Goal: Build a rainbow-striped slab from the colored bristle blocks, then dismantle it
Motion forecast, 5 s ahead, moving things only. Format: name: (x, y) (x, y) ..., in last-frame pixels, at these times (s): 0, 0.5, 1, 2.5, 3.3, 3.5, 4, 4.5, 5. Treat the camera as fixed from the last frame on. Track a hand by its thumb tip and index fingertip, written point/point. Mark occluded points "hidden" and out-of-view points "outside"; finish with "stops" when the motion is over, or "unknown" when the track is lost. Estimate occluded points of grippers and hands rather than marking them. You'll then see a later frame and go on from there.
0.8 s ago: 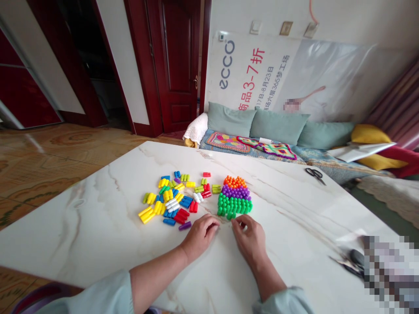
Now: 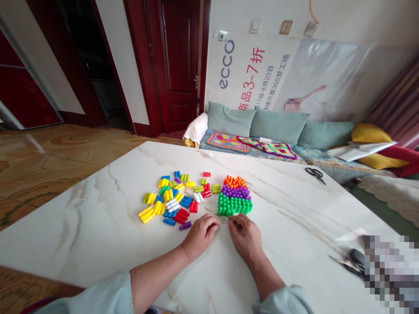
green bristle block: (164, 189) (164, 189) (164, 189) (216, 227) (245, 212) (241, 215) (237, 211) stops
left hand: (215, 225)/(221, 228) (215, 225)/(220, 228) (204, 208)/(211, 208) (220, 236)/(224, 226) (217, 237)/(223, 238) (216, 236)/(224, 239) (217, 236)/(224, 239) (217, 239)/(226, 242) (168, 200)/(167, 191)
right hand: (231, 222)/(227, 220) (232, 223)/(228, 228) (230, 223)/(226, 225) (223, 227)/(222, 228) (247, 217)/(246, 212) (245, 220)/(242, 214) (245, 223)/(238, 220) (236, 227)/(230, 228) (235, 225)/(229, 227)

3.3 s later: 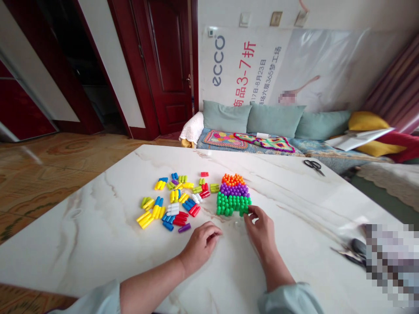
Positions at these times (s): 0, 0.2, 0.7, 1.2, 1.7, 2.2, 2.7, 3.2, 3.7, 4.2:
yellow bristle block: (158, 213) (158, 213) (158, 213) (158, 213) (158, 213) (158, 213) (158, 213) (160, 216) (161, 219) (162, 221)
yellow bristle block: (145, 220) (145, 220) (145, 220) (145, 220) (145, 220) (145, 220) (145, 220) (145, 220) (150, 222) (154, 223)
small red bristle block: (194, 210) (194, 210) (194, 210) (194, 210) (194, 210) (194, 210) (203, 216) (205, 222) stops
single purple block: (184, 229) (184, 229) (184, 229) (184, 229) (184, 229) (185, 230) (182, 235) (178, 241) stops
single blue block: (168, 226) (168, 226) (168, 226) (168, 226) (168, 226) (167, 231) (167, 236) (166, 241) (158, 247) (158, 247)
blue bristle block: (168, 218) (168, 218) (168, 218) (168, 218) (168, 218) hidden hidden hidden (167, 235) (168, 235)
left hand: (216, 237)/(223, 238) (216, 236)/(224, 238) (216, 236)/(224, 239) (216, 239)/(226, 241) (166, 204)/(165, 194) (189, 213)/(188, 197) (199, 233)/(207, 215) (189, 212)/(189, 194) (180, 208)/(188, 206) (157, 232)/(164, 212)
right hand: (246, 215)/(245, 209) (245, 217)/(241, 212) (245, 220)/(237, 218) (236, 225)/(229, 227) stops

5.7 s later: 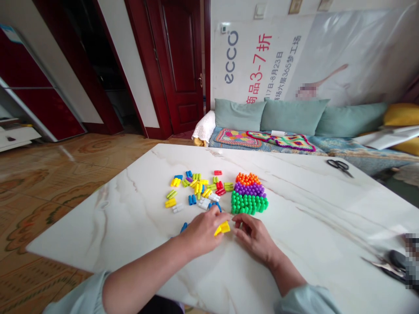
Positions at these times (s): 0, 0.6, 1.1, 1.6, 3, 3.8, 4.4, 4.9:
yellow bristle block: (223, 229) (235, 233) (235, 227) (236, 217) stops
yellow bristle block: (217, 232) (214, 230) (212, 228) (221, 240) (223, 241) (252, 221) (247, 216) (246, 215)
small red bristle block: (220, 219) (220, 219) (206, 207) stops
left hand: (217, 230)/(229, 221) (225, 239)/(240, 229) (215, 227)/(221, 213) (225, 239)/(234, 233) (230, 247)/(235, 217) (231, 249)/(233, 219) (230, 249)/(235, 223) (230, 248)/(235, 224)
right hand: (236, 229)/(233, 223) (231, 237)/(232, 235) (237, 225)/(238, 225) (242, 220)/(243, 219) (226, 245)/(222, 234) (259, 224)/(252, 219) (257, 227)/(249, 226) (248, 225)/(248, 234)

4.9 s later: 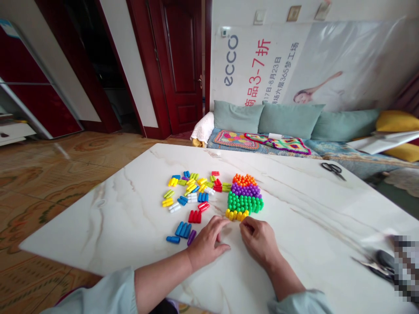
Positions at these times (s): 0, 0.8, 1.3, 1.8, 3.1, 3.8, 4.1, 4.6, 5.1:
lime bristle block: (194, 176) (194, 176) (195, 175) hidden (261, 208) (254, 215) stops
left hand: (226, 247)/(231, 224) (193, 180)/(196, 171) (194, 180)/(197, 174) unknown
right hand: (244, 225)/(244, 234) (232, 229)/(232, 236) (231, 230)/(232, 236) (228, 230)/(229, 230) (268, 211)/(262, 204) (262, 218)/(262, 215) (247, 227)/(247, 235) (238, 232)/(238, 237) (237, 231)/(237, 236)

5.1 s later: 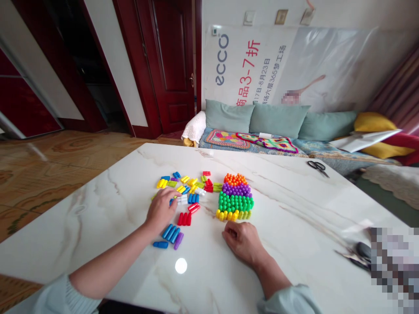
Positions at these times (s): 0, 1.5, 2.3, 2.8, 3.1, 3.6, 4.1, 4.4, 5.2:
lime bristle block: (172, 184) hidden (206, 250) (207, 250) (204, 246) stops
left hand: (176, 200)/(181, 198) (173, 191)/(176, 191) (210, 249)/(216, 241) (210, 250)/(216, 242) (209, 245)/(215, 232) (212, 244)/(212, 243) stops
right hand: (228, 232)/(228, 237) (226, 232)/(227, 237) (215, 248)/(211, 237) (216, 249)/(212, 238) (218, 244)/(211, 227) (219, 242)/(217, 239) stops

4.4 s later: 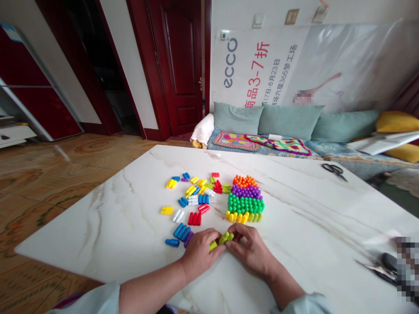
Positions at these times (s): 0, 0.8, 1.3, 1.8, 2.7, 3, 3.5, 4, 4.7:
lime bristle block: (227, 237) (226, 237) (226, 238) (226, 238) (231, 231) (233, 230) (238, 221) (271, 222) (265, 219)
lime bristle block: (213, 245) (213, 245) (213, 246) (213, 246) (213, 245) (214, 234) (215, 225) stops
left hand: (224, 244)/(220, 246) (223, 245)/(220, 247) (223, 246)/(220, 247) (222, 246)/(221, 246) (221, 246)/(223, 238) (213, 238)/(221, 224) (211, 229)/(220, 220) stops
right hand: (228, 243)/(229, 240) (228, 243)/(228, 240) (228, 243)/(228, 240) (228, 243)/(228, 239) (236, 234)/(230, 223) (237, 236)/(232, 232) (244, 225)/(240, 220) (277, 225)/(267, 218) (264, 220)/(260, 217)

